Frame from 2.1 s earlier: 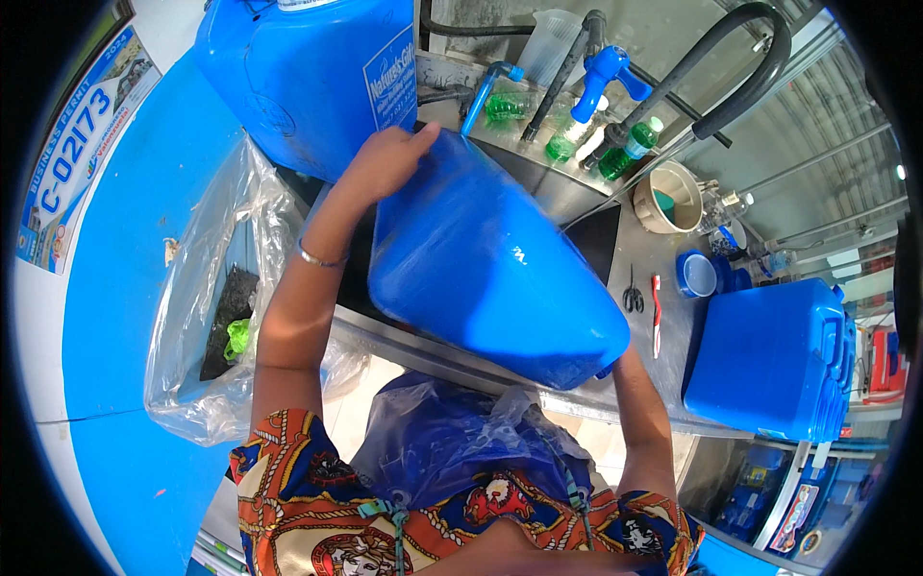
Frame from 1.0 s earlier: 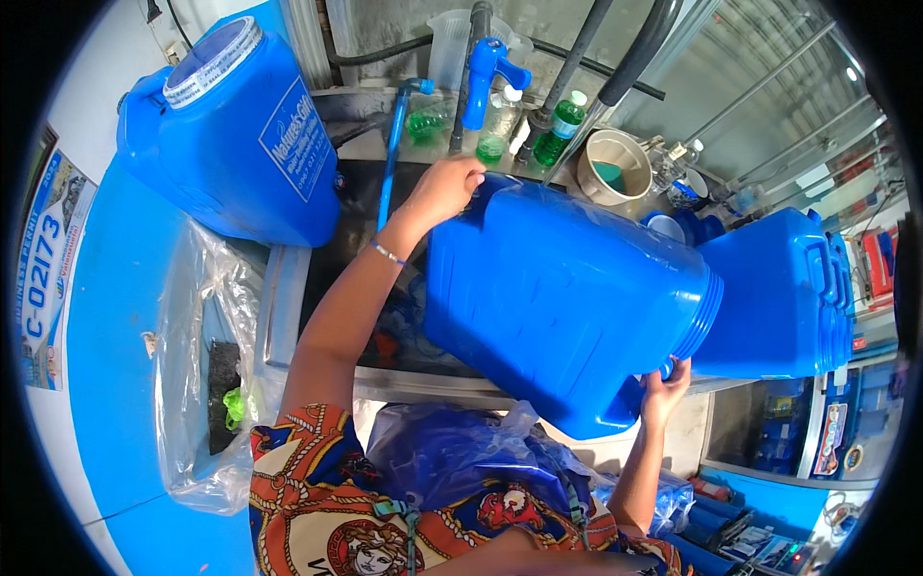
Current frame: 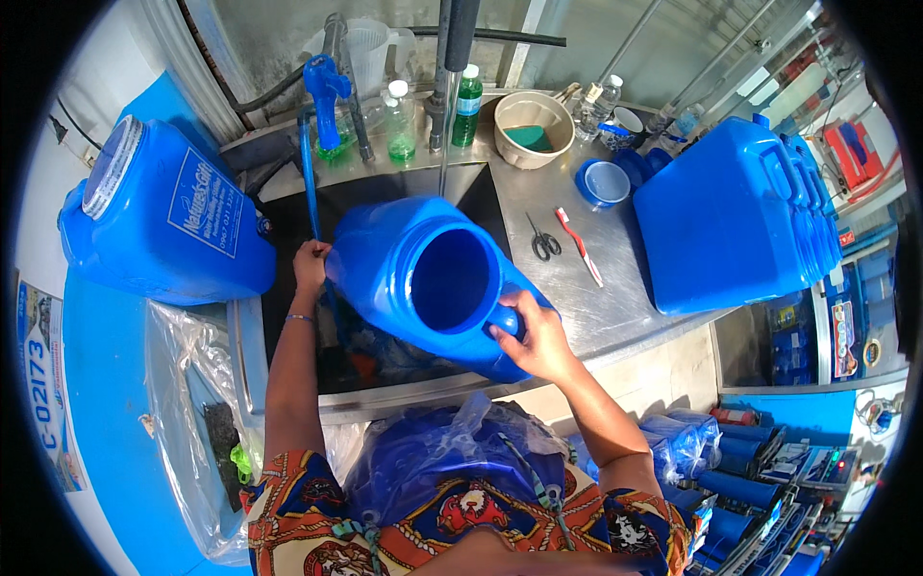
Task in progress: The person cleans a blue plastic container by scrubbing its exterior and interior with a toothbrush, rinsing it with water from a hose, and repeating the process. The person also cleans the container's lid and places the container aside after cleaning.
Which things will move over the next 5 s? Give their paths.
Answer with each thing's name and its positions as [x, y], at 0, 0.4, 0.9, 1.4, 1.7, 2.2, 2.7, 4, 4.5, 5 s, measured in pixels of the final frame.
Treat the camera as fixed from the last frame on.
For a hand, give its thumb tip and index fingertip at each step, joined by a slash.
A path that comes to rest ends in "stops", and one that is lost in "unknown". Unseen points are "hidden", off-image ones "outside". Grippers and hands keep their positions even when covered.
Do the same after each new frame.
blue plastic water container with open mouth: [433, 285] [444, 282] [492, 284] [514, 279] [534, 275] [531, 264] [412, 236] [440, 280] [443, 287] [443, 287]
long blue pipe brush with orange scrubber: [313, 209] [313, 209] [313, 209] [313, 209] [313, 209] [313, 209] [313, 209] [323, 218] [310, 219] [559, 235]
left hand: [329, 249]/[328, 247] [334, 242]/[331, 239] [381, 202]/[384, 198] [403, 152]/[405, 161] [463, 148]/[459, 161] [414, 159]/[415, 158] [305, 269]/[329, 264] [336, 237]/[327, 233] [333, 254]/[324, 255] [326, 284]/[329, 267]
right hand: [497, 330]/[506, 300] [536, 303]/[547, 284] [622, 271]/[620, 268] [642, 280]/[638, 278] [649, 303]/[647, 279] [644, 293]/[650, 273] [505, 190]/[498, 169] [460, 279]/[471, 251] [381, 285]/[382, 244] [520, 222]/[498, 256]

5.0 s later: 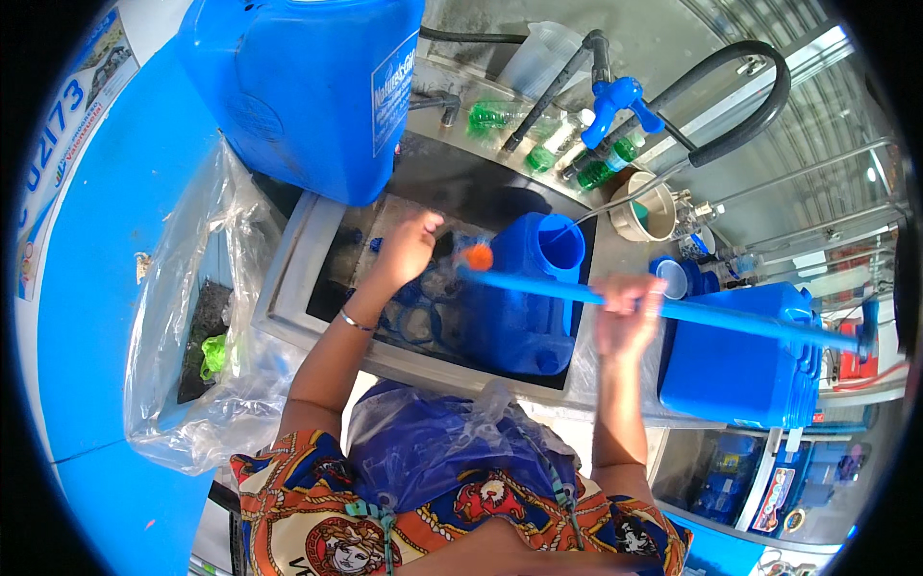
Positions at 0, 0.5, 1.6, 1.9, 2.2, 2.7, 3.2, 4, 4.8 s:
blue plastic water container with open mouth: [522, 300] [526, 292] [519, 283] [517, 283] [516, 281] [517, 279] [515, 282] [517, 284] [520, 289]
long blue pipe brush with orange scrubber: [671, 308] [703, 301] [614, 204] [601, 210] [588, 212] [598, 202] [598, 202] [598, 193] [721, 264]
left hand: [429, 236]/[441, 223] [551, 317]/[543, 318] [551, 295]/[536, 297] [550, 292]/[534, 295] [549, 289]/[534, 294] [550, 292]/[536, 297] [553, 296]/[539, 300] stops
right hand: [664, 287]/[630, 301] [722, 284]/[702, 277] [602, 187]/[596, 206] [596, 187]/[589, 209] [586, 182]/[583, 203] [591, 177]/[590, 197] [590, 177]/[588, 196] [581, 174]/[579, 196] [853, 294]/[834, 310]

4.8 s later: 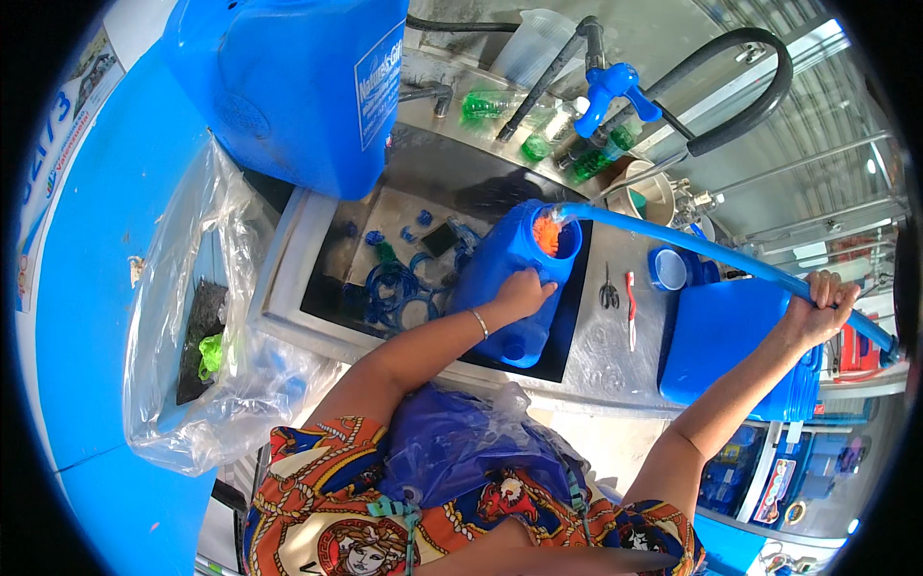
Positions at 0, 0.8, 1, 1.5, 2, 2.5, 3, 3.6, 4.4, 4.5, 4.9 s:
blue plastic water container with open mouth: [516, 281] [517, 278] [512, 290] [558, 265] [503, 233] [511, 243] [534, 230] [552, 250] [629, 287] [638, 301] [660, 298]
long blue pipe brush with orange scrubber: [721, 255] [434, 182] [436, 160] stops
left hand: [555, 286]/[533, 286] [533, 292]/[533, 286] [482, 279]/[483, 280] [438, 221]/[450, 236] [526, 69]/[487, 106] [511, 92]/[474, 125] [415, 176]/[423, 181] [448, 190]/[467, 191] [604, 187]/[595, 167] [658, 213]/[648, 188] [621, 173]/[613, 152]
right hand: [856, 288]/[836, 304] [419, 188]/[440, 167] [516, 260]/[541, 220] [637, 302]/[663, 255] [563, 292]/[545, 291] [532, 307]/[516, 308] [625, 282]/[625, 272] [627, 311]/[636, 294] [660, 386]/[672, 383] [646, 403]/[655, 399] [689, 395]/[703, 389]

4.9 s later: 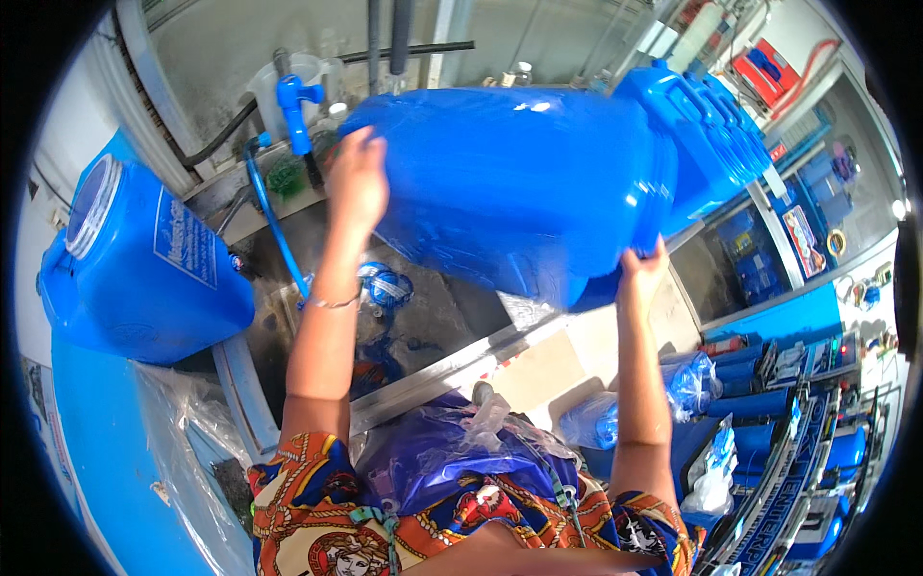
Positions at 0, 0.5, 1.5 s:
blue plastic water container with open mouth: [505, 194] [571, 198] [638, 182]
left hand: [379, 138]/[368, 128] [439, 288]/[442, 276] [480, 209]/[489, 190]
right hand: [620, 243]/[631, 227] [649, 88]/[638, 71] [671, 108]/[647, 85]

